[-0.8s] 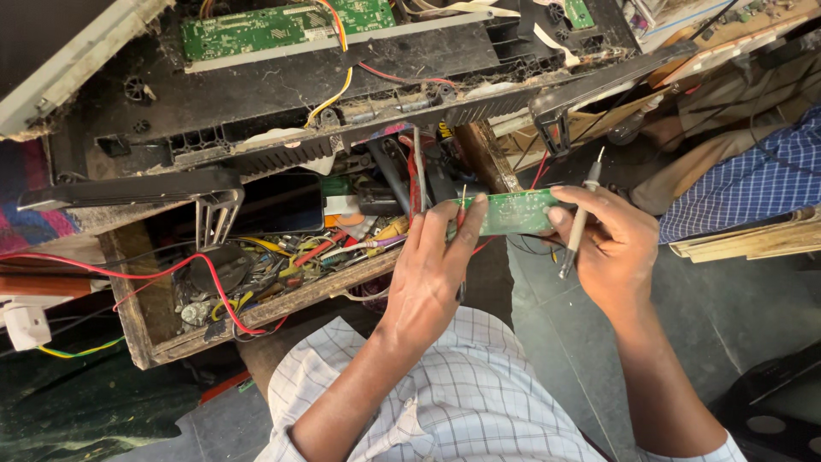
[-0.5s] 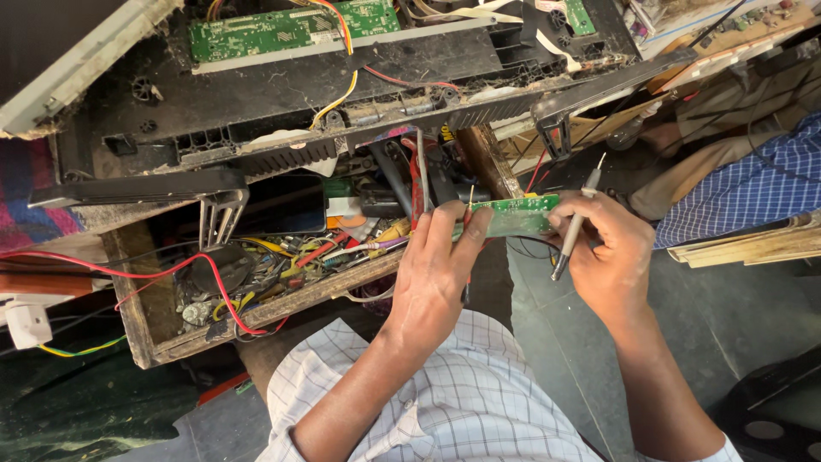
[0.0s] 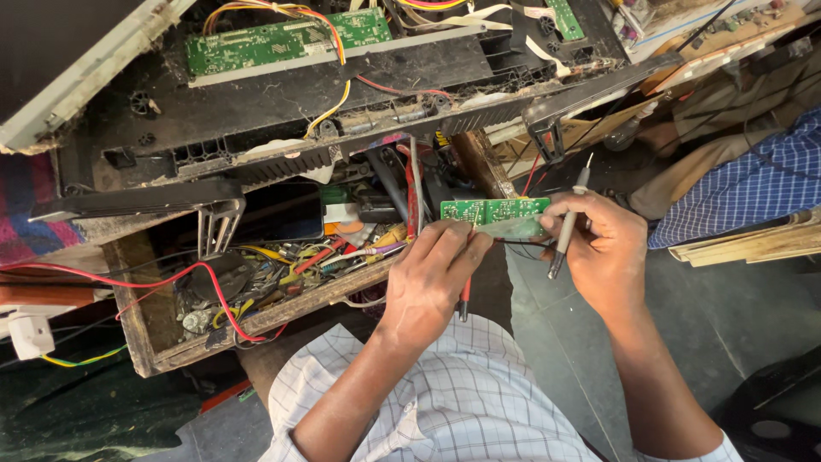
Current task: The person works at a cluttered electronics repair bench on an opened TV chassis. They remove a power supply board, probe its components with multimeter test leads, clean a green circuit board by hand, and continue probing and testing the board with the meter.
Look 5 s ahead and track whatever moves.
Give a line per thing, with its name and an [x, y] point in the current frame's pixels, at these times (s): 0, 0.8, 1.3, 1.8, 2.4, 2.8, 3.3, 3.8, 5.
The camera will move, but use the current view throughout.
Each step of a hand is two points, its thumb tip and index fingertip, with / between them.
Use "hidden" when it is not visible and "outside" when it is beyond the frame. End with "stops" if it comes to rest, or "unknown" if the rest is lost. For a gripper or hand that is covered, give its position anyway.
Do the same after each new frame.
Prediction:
small green power supply board: [495, 219] [494, 214] [493, 217] [493, 216] [489, 215] [489, 215] [491, 216] [496, 221] [496, 200]
red multimeter probe: [466, 285] [469, 277] [469, 285] [469, 286] [464, 284] [462, 269] [460, 268] [472, 295] [479, 234]
grey multimeter probe: [568, 225] [567, 214] [565, 216] [563, 217] [561, 216] [561, 217] [561, 218] [564, 217] [526, 216]
left hand: [468, 262]/[484, 233] [469, 271]/[488, 236] [471, 274]/[489, 237] [470, 273]/[488, 237] [465, 263]/[483, 227] [457, 267]/[477, 221] [452, 272]/[475, 219] [475, 268]/[487, 240] [488, 223]/[501, 185]
right hand: [546, 217]/[548, 211] [543, 208]/[545, 203] [540, 208]/[544, 202] [538, 209]/[542, 201] [537, 210]/[538, 194] [539, 210]/[540, 197] [543, 209]/[540, 198] [560, 217]/[548, 210] [512, 222]/[523, 201]

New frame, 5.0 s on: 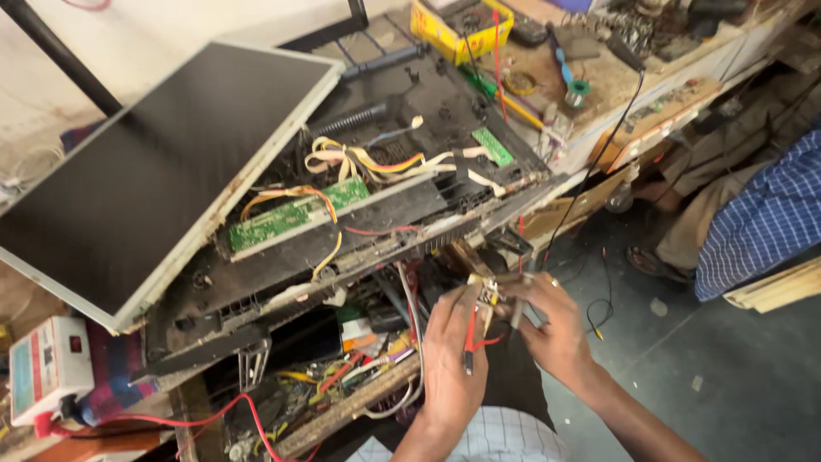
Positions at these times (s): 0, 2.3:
left hand: [478, 320]/[479, 287] [476, 319]/[469, 303]

